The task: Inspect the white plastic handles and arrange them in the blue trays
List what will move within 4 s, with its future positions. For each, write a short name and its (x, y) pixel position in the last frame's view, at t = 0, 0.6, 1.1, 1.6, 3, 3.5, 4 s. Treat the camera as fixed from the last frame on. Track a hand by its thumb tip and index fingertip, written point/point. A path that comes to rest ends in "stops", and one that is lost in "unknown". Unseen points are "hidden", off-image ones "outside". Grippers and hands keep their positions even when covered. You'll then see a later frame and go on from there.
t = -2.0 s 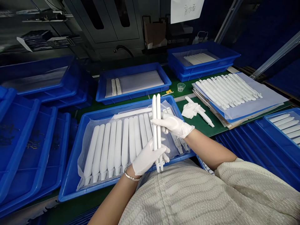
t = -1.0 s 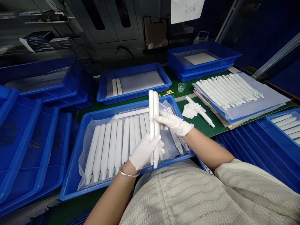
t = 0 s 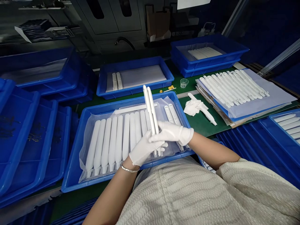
white plastic handle: (150, 117) (161, 130) (157, 119) (153, 122) (162, 130) stops
white plastic handle: (154, 119) (166, 132) (162, 121) (162, 122) (167, 128) (169, 129) (169, 131)
left hand: (168, 141)/(162, 133) (170, 160)/(166, 146) (168, 147)/(161, 139) (162, 137)/(161, 131) (165, 134)/(159, 122) (163, 146)/(163, 142) (164, 152)/(165, 149)
right hand: (149, 136)/(153, 136) (157, 86)/(165, 95) (152, 114)/(157, 116) (155, 111)/(151, 115) (160, 119)/(163, 108) (159, 111)/(158, 109) (150, 119)/(148, 112)

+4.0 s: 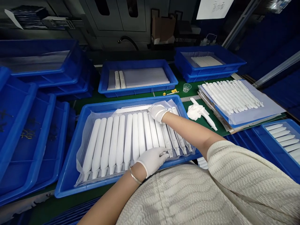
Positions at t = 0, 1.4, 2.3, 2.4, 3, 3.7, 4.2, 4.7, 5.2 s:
white plastic handle: (154, 134) (162, 125) (164, 134) (166, 133) (155, 123) (159, 121) (158, 121) (153, 122) (161, 126)
white plastic handle: (160, 133) (171, 127) (173, 135) (176, 136) (167, 125) (169, 123) (168, 124) (168, 128) (165, 127)
left hand: (168, 155)/(168, 152) (182, 160)/(180, 145) (184, 174)/(183, 166) (185, 179)/(183, 171) (176, 164)/(174, 143) (179, 160)/(176, 153) (169, 139)/(164, 135) (166, 137)/(161, 134) (168, 140)/(167, 134)
right hand: (153, 120)/(151, 113) (152, 91)/(158, 97) (154, 109)/(156, 114) (158, 94)/(159, 98) (165, 119)/(162, 125) (162, 123)/(159, 119) (161, 119)/(159, 117) (163, 114)/(164, 120) (161, 117)/(162, 120)

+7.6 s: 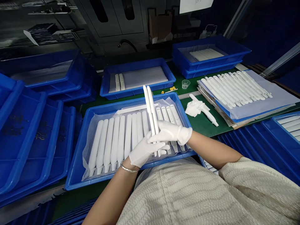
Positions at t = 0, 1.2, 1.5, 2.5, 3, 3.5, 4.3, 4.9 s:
white plastic handle: (150, 117) (156, 123) (154, 122) (156, 121) (156, 120) (146, 116) (141, 118) (150, 120)
white plastic handle: (154, 118) (161, 123) (160, 123) (162, 122) (163, 121) (163, 118) (161, 119) (160, 119)
left hand: (168, 143)/(162, 134) (171, 153)/(164, 138) (168, 152)/(163, 136) (168, 150)/(163, 137) (169, 148)/(164, 139) (155, 134)/(153, 128) (158, 135)/(155, 135) (161, 137)/(160, 129)

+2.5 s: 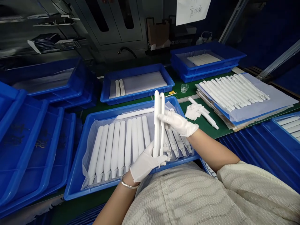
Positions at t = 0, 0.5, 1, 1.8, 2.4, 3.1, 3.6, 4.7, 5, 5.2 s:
white plastic handle: (157, 126) (157, 125) (146, 121) (141, 124) (150, 125) (151, 128) (149, 133) (154, 141) stops
white plastic handle: (162, 128) (166, 127) (168, 126) (162, 126) (161, 126) (163, 127) (158, 137) (164, 142) stops
left hand: (169, 156)/(163, 142) (170, 154)/(164, 144) (155, 139)/(153, 133) (159, 140)/(156, 140) (162, 142)/(160, 134) (155, 137)/(158, 140) (149, 138)/(147, 130) (151, 175)/(149, 170) (161, 173)/(157, 171) (167, 169)/(166, 162)
right hand: (156, 114)/(158, 121) (154, 122)/(157, 123) (160, 110)/(157, 115) (154, 117)/(157, 122) (153, 119)/(151, 120) (155, 115)/(154, 116) (153, 124)/(157, 124) (149, 118)/(151, 118) unknown

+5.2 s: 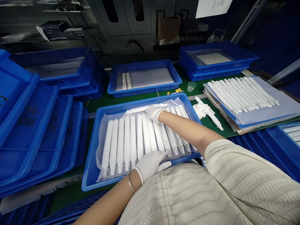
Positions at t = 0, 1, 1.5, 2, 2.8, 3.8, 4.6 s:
white plastic handle: (146, 136) (153, 129) (159, 124) (155, 121) (151, 120) (154, 119) (145, 114)
white plastic handle: (152, 135) (163, 130) (166, 126) (163, 123) (161, 121) (162, 121) (164, 117)
left hand: (170, 163)/(169, 157) (153, 142)/(145, 128) (175, 157)/(177, 147) (171, 155)/(172, 156) (169, 153)/(172, 147) (173, 159)/(173, 149) (160, 132)/(156, 131)
right hand: (158, 120)/(148, 114) (145, 102)/(151, 103) (150, 89)/(154, 95) (150, 133)/(147, 129) (163, 98)/(157, 112) (155, 123)/(155, 120) (159, 110)/(159, 113)

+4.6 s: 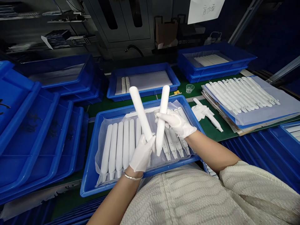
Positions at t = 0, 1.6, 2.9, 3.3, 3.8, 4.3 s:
white plastic handle: (142, 117) (159, 131) (153, 129) (154, 126) (158, 134) (156, 132)
white plastic handle: (162, 121) (163, 132) (159, 132) (159, 126) (163, 136) (160, 133)
left hand: (158, 136)/(154, 135) (171, 151)/(166, 139) (160, 137)/(164, 140) (167, 141)/(160, 140) (170, 152)/(164, 144) (170, 148)/(163, 141)

